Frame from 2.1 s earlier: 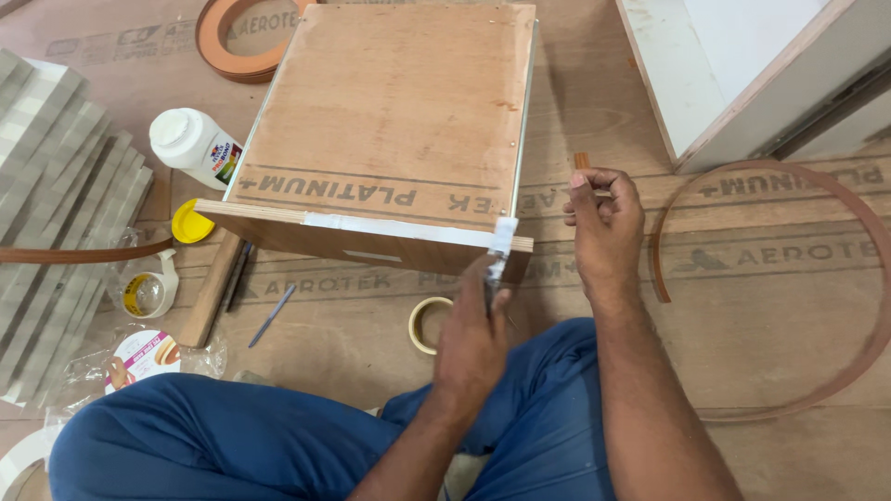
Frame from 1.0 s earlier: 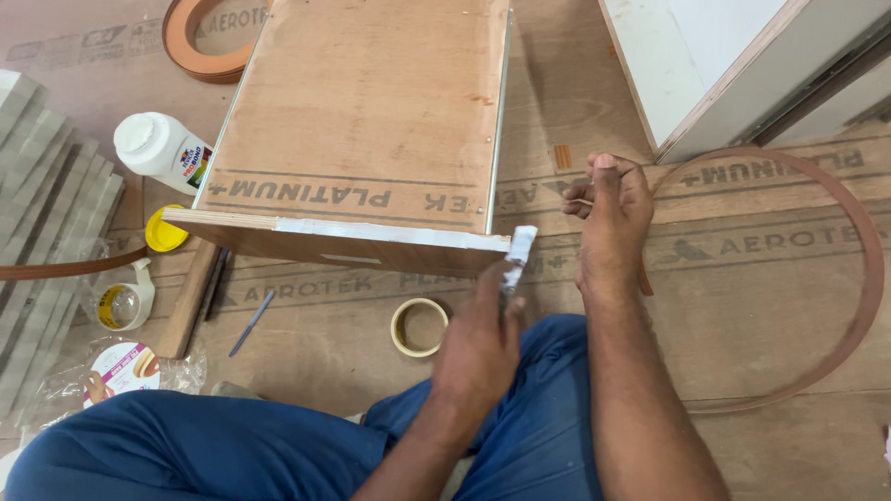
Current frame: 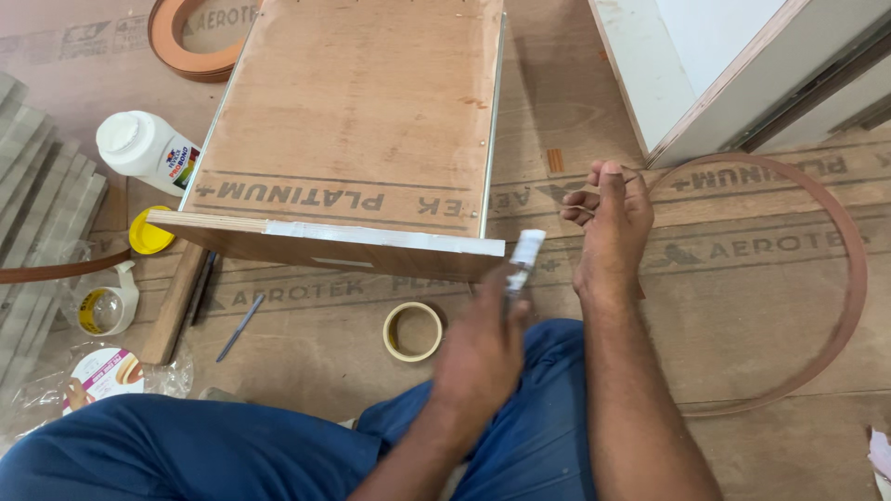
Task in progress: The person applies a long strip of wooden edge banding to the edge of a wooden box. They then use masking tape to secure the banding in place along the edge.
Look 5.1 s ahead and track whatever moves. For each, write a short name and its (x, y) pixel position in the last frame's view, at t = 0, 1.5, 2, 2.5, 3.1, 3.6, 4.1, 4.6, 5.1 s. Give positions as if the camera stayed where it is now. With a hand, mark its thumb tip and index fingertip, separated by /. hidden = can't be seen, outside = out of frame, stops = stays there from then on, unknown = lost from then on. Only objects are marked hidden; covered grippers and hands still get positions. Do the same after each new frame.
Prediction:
small glue spreader strip: (522, 263) (337, 262) (273, 237) (321, 258) (277, 245) (283, 240) (289, 238) (367, 267) (402, 236)
left hand: (520, 303)/(509, 267) (344, 298)/(329, 262) (271, 265)/(261, 238) (311, 277)/(320, 259) (279, 272)/(266, 242) (288, 263)/(280, 240) (296, 261)/(284, 237) (360, 307)/(353, 276) (401, 268)/(394, 241)
right hand: (612, 166)/(595, 168) (609, 168)/(595, 174) (608, 167)/(593, 175) (606, 169)/(593, 177) (610, 167)/(594, 177) (609, 167)/(594, 176) (607, 165)/(593, 176) (609, 166)/(593, 176) (596, 171)/(580, 183)

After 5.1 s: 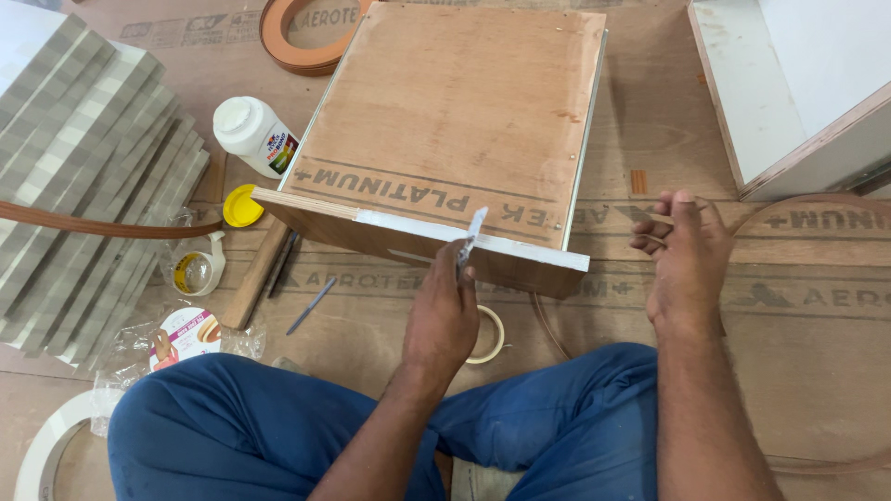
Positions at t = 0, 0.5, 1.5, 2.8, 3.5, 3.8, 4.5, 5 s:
small glue spreader strip: (471, 238) (408, 240) (545, 269) (222, 143) (217, 134) (194, 150) stops
left hand: (468, 270)/(462, 243) (417, 270)/(403, 241) (549, 301)/(534, 265) (219, 173)/(184, 138) (218, 149)/(182, 130) (184, 118)/(163, 123) (402, 291)/(417, 222) (451, 329)/(455, 234)
right hand: (681, 192)/(660, 202) (631, 197)/(604, 214) (676, 192)/(611, 212) (712, 200)/(651, 210) (648, 185)/(623, 206) (659, 184)/(636, 201) (515, 159)/(444, 114) (577, 221)/(507, 149)

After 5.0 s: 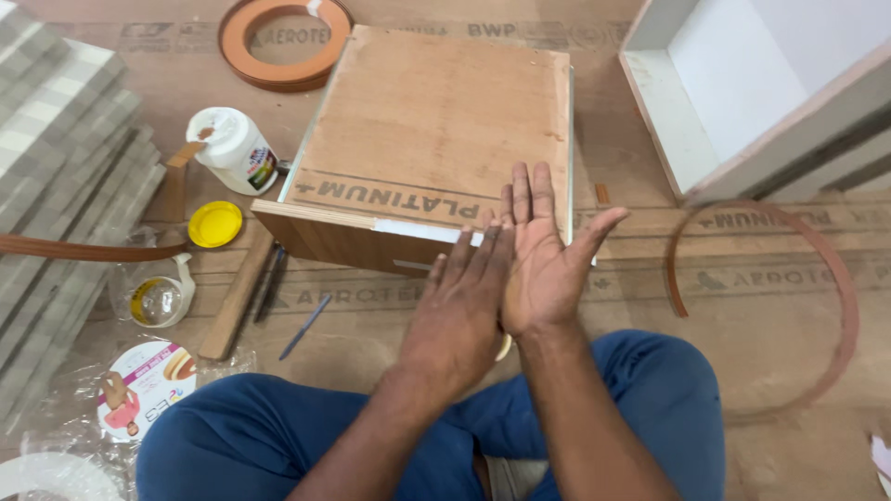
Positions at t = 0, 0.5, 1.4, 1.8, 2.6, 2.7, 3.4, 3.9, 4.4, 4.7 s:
long wood-grain edge banding strip: (846, 341) (846, 341) (846, 341) (813, 362) (680, 277) (686, 256) (630, 217) (627, 217) (636, 226) (662, 227)
left hand: (496, 319)/(504, 230) (512, 341)/(537, 252) (229, 196)/(236, 196) (239, 197)/(205, 188) (408, 218)/(414, 203) (404, 214)/(409, 193) (389, 224)/(391, 210) stops
right hand: (629, 216)/(537, 159) (675, 238)/(590, 169) (563, 254)/(580, 244) (545, 324)/(554, 305) (544, 247)/(531, 213) (542, 239)/(531, 208) (510, 233)/(504, 213) (506, 240)/(500, 219) (511, 244)/(508, 221) (550, 246)/(549, 224)

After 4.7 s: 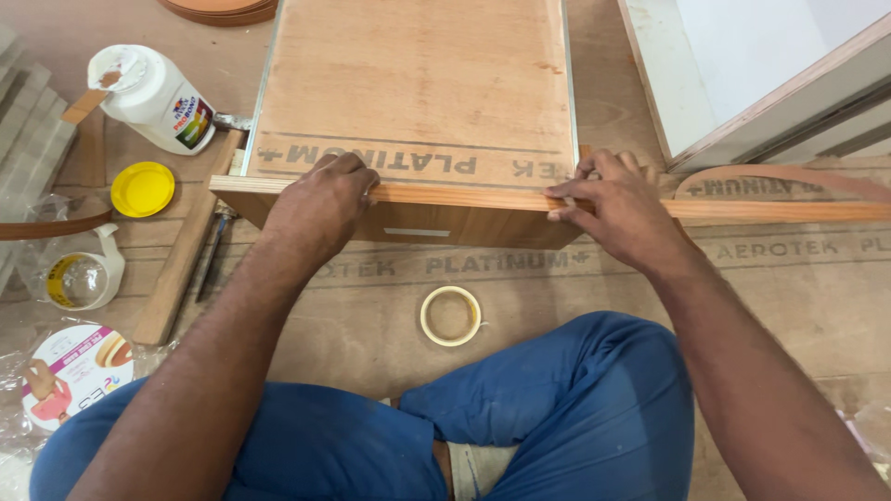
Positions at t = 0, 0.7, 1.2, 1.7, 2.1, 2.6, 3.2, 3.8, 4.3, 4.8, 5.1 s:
long wood-grain edge banding strip: (703, 210) (712, 213) (678, 212) (690, 211) (677, 212) (684, 211) (668, 218) (655, 212) (693, 212) (711, 216) (713, 215)
left hand: (369, 202)/(372, 183) (366, 204)/(368, 184) (362, 201)/(365, 187) (367, 203)/(367, 184) (367, 202)/(368, 190) (369, 202)/(371, 187) (396, 220)/(382, 167) (368, 243)/(368, 177) (378, 206)/(376, 182) (369, 208)/(369, 186) (368, 211)/(366, 186)
right hand: (550, 221)/(550, 197) (581, 233)/(597, 162) (406, 257)/(401, 224) (565, 264)/(604, 202) (384, 269)/(396, 232) (513, 273)/(537, 248) (475, 277)/(494, 200) (478, 278)/(492, 200) (583, 232)/(588, 193) stops

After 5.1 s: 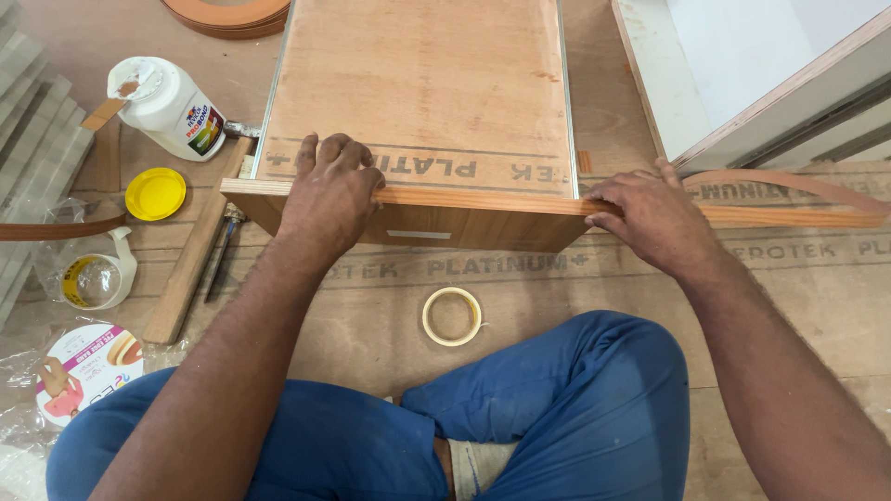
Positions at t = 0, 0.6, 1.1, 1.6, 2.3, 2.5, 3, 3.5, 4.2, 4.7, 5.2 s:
long wood-grain edge banding strip: (710, 216) (707, 215) (639, 211) stops
cream masking tape roll: (451, 316) (451, 316) (451, 316) (450, 312) (392, 270) (375, 240) (367, 227) (369, 228) (388, 232) (388, 235) (394, 241)
left hand: (375, 210)/(373, 186) (379, 207)/(377, 186) (462, 196)/(442, 208) (467, 336)/(462, 310) (410, 253)/(422, 263) (392, 221)/(409, 242) (379, 220)/(398, 237) (385, 219)/(403, 237) (398, 217)/(413, 249) (398, 217)/(413, 250) (395, 222)/(419, 240)
right hand: (586, 226)/(590, 194) (578, 248)/(610, 178) (487, 177)/(482, 205) (516, 254)/(527, 268) (409, 221)/(419, 219) (386, 189)/(399, 189) (373, 176)/(392, 174) (383, 176)/(399, 175) (394, 194)/(405, 188) (389, 201)/(397, 193) (383, 223)/(396, 184)

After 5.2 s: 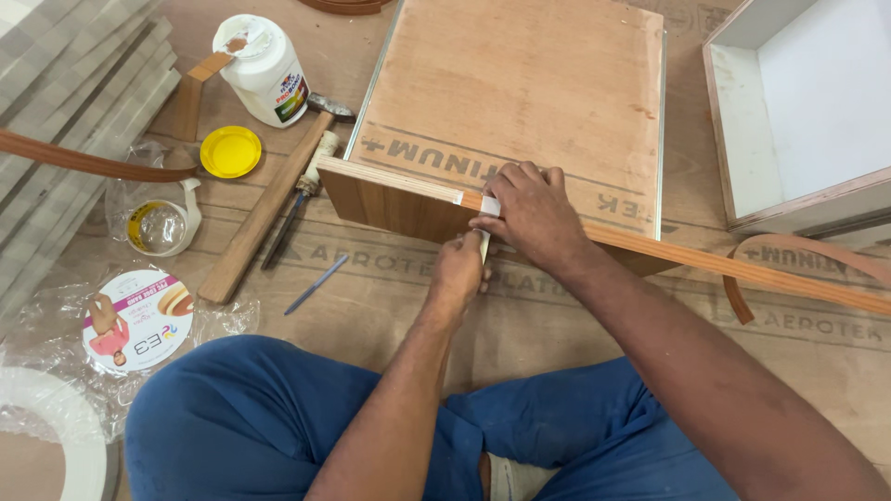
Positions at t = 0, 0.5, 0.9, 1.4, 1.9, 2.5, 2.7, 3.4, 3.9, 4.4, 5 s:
cream masking tape roll: (479, 248) (502, 266) (502, 281) (490, 259) (506, 261) (498, 252) (497, 252) (501, 267) (521, 297) (561, 260) (538, 256)
left hand: (476, 228)/(493, 250) (504, 263)/(497, 276) (505, 277)/(500, 287) (517, 281)/(518, 255) (517, 252)/(524, 275) (506, 238)/(513, 271) (506, 238)/(513, 269) (504, 244)/(518, 268) (521, 292)/(520, 312) (580, 277)/(577, 277) (544, 245)/(551, 272)
right hand: (473, 229)/(491, 193) (482, 234)/(494, 192) (480, 228)/(497, 199) (504, 261)/(513, 217) (525, 190)/(530, 203) (510, 208)/(513, 194) (513, 208)/(521, 195) (503, 243)/(523, 207) (519, 243)/(533, 196) (578, 227)/(591, 231) (553, 205)/(567, 200)

